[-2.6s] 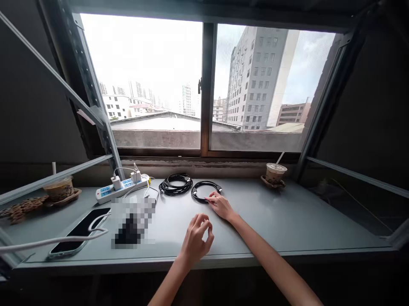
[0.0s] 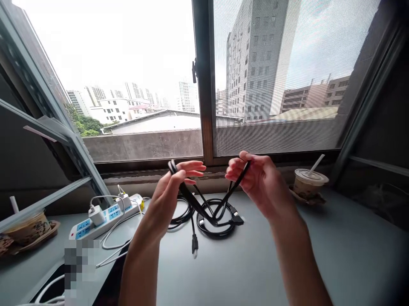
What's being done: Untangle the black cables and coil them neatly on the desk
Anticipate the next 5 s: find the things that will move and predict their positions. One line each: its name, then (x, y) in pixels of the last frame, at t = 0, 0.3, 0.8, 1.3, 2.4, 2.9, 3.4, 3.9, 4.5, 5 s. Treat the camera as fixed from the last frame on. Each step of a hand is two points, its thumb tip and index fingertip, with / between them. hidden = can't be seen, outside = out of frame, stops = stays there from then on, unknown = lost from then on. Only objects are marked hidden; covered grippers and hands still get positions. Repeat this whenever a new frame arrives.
black HDMI cable: (208, 204) (214, 179) (209, 176) (216, 185) (236, 191) (227, 181) (202, 196) (220, 227) (230, 202) (202, 215)
left hand: (189, 172)/(201, 167) (170, 161)/(177, 163) (143, 150)/(160, 161) (172, 159)/(180, 170) (199, 173)/(211, 191) (197, 175)/(204, 173) (213, 185)/(217, 191) (224, 202)/(223, 208) (203, 171)/(212, 180) (167, 168)/(171, 203)
right hand: (245, 155)/(241, 165) (291, 149)/(278, 152) (335, 152)/(309, 138) (264, 164)/(250, 147) (332, 157)/(302, 204) (285, 142)/(267, 174) (210, 191)/(201, 173) (223, 193)/(213, 185) (258, 192)/(254, 173) (210, 190)/(221, 202)

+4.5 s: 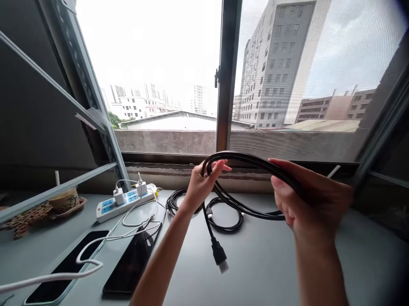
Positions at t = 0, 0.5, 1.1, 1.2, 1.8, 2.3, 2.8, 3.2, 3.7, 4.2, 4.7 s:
black HDMI cable: (249, 184) (228, 192) (249, 176) (251, 174) (230, 164) (228, 170) (232, 172) (227, 172) (220, 172) (212, 167) (214, 171)
left hand: (224, 162)/(229, 172) (197, 155)/(195, 184) (221, 172)/(223, 191) (231, 180)/(231, 207) (206, 153)/(212, 164) (210, 159)/(210, 163) (221, 163)/(217, 152) (205, 155)/(201, 177) (194, 159)/(191, 188) (176, 151)/(180, 181) (193, 148)/(188, 175)
right hand: (275, 177)/(273, 161) (231, 175)/(238, 188) (258, 168)/(285, 202) (261, 170)/(286, 206) (246, 154)/(251, 167) (245, 164)/(242, 145) (255, 156)/(252, 146) (232, 163)/(240, 150) (232, 167)/(231, 164) (223, 184)/(228, 176) (220, 177)/(231, 150)

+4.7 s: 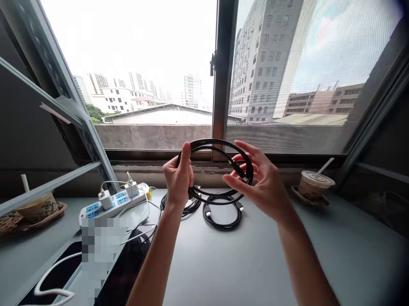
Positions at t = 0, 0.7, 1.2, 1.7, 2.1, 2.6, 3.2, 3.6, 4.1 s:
black HDMI cable: (216, 170) (219, 181) (227, 175) (229, 179) (228, 178) (225, 200) (226, 207) (223, 207) (223, 202)
left hand: (191, 144)/(185, 176) (210, 156)/(195, 176) (220, 170)/(201, 171) (226, 170)/(209, 172) (210, 167)/(204, 166) unknown
right hand: (224, 178)/(234, 146) (234, 170)/(231, 154) (235, 167)/(230, 150) (232, 166)/(230, 161) (238, 166)/(235, 164) (237, 198)/(229, 183) (235, 202)/(232, 194) (238, 198)/(235, 187) (241, 200)/(236, 188)

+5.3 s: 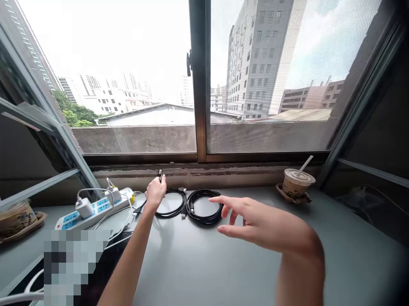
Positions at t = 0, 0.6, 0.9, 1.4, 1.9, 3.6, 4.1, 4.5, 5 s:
black HDMI cable: (155, 191) (176, 192) (168, 200) hidden hidden hidden (224, 208) hidden hidden
left hand: (165, 175)/(165, 185) (184, 166)/(184, 166) (198, 178)/(199, 164) (202, 181)/(211, 171) (197, 184)/(198, 163) (157, 159)/(169, 158) (144, 154)/(167, 163) (154, 161)/(156, 197) (195, 179)/(185, 206)
right hand: (220, 228)/(210, 204) (205, 225)/(199, 203) (197, 199)/(195, 199) (193, 197)/(193, 202) (180, 228)/(188, 209) (335, 158)/(311, 152) unknown

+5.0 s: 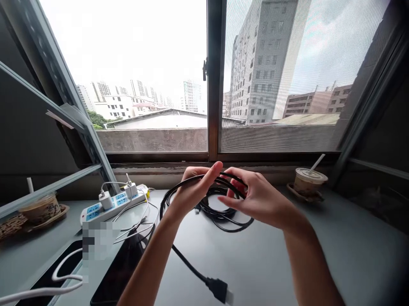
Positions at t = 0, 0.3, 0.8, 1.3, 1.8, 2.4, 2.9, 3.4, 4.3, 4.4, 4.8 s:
black HDMI cable: (208, 204) (241, 202) (243, 192) (220, 173) (231, 179) (212, 170) (219, 170) (207, 176) (215, 162) (215, 163) (213, 172)
left hand: (224, 163)/(213, 189) (221, 184)/(227, 203) (231, 171)/(227, 165) (207, 157)/(196, 183) (237, 183)/(246, 212) (197, 151)/(199, 157) (205, 151)/(211, 150) (211, 156)/(205, 169) (201, 150)/(198, 174) (196, 148)/(192, 172) (194, 148)/(181, 175)
right hand: (221, 200)/(219, 186) (247, 175)/(240, 171) (247, 180)/(235, 165) (236, 162)/(245, 182) (241, 172)/(267, 197) (226, 155)/(234, 169) (236, 154)/(233, 140) (216, 163)/(220, 156) (236, 150)/(232, 160) (235, 151)/(232, 163) (226, 156)/(227, 177)

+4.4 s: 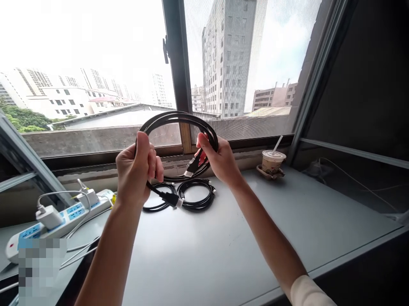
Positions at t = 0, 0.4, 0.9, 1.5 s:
black HDMI cable: (178, 150) (175, 160) (168, 160) (174, 162)
left hand: (147, 131)/(150, 162) (146, 132)/(139, 168) (147, 134)/(135, 168) (156, 140)/(151, 166)
right hand: (197, 135)/(198, 149) (186, 140)/(192, 163) (196, 161)/(191, 134) (187, 159)/(192, 149)

